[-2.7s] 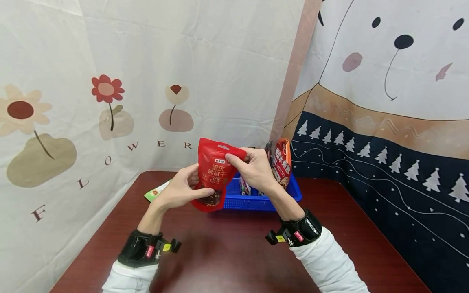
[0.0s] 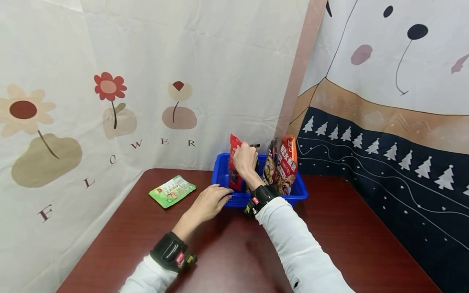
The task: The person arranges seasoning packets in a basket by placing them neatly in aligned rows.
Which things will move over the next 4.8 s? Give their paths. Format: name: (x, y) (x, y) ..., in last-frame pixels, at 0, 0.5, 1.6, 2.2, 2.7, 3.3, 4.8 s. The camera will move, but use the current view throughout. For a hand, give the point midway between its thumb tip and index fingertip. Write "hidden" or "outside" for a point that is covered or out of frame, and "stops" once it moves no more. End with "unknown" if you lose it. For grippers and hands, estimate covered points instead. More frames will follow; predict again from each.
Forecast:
left hand: (233, 197) (233, 197) (233, 196) (233, 196) (233, 196) (233, 196) (174, 172)
right hand: (239, 147) (237, 151) (237, 150) (234, 143) (230, 139) (227, 142) (230, 197)

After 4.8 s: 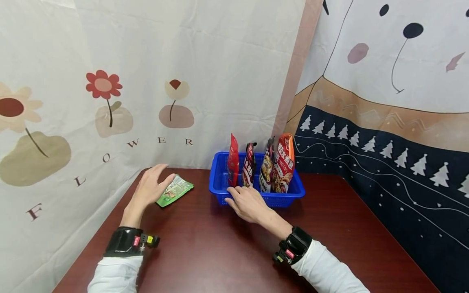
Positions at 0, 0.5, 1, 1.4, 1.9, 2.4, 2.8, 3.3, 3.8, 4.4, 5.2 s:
green soup seasoning packet: (174, 190) (174, 190) (174, 190) (173, 188) (176, 184) (178, 180) (186, 178) (195, 175) (203, 182) (208, 195) (213, 201)
left hand: (170, 171) (176, 186) (175, 195) (173, 200) (171, 191) (169, 174) (174, 165) (182, 161) (191, 166) (201, 175) (210, 182)
right hand: (227, 196) (229, 195) (229, 195) (228, 195) (229, 196) (229, 196) (229, 196) (229, 196) (230, 188) (223, 178) (221, 195)

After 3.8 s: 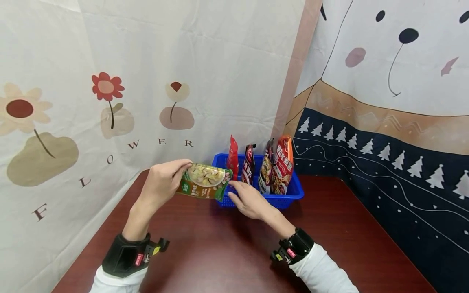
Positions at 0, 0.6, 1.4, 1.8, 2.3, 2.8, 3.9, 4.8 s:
green soup seasoning packet: (204, 181) (209, 192) (214, 199) (217, 194) (226, 170) (232, 165) (230, 170) (234, 180)
left hand: (191, 167) (201, 176) (210, 182) (212, 172) (201, 156) (221, 170) (219, 177) (224, 186)
right hand: (229, 189) (223, 179) (221, 195) (226, 191) (239, 172) (243, 167) (245, 165) (247, 175)

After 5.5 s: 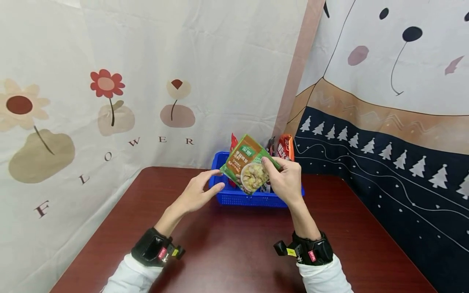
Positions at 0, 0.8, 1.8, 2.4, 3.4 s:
green soup seasoning packet: (248, 165) (246, 159) (228, 169) (228, 172) hidden
left hand: (223, 179) (225, 193) stops
right hand: (263, 162) (259, 159) (233, 167) (232, 172) unknown

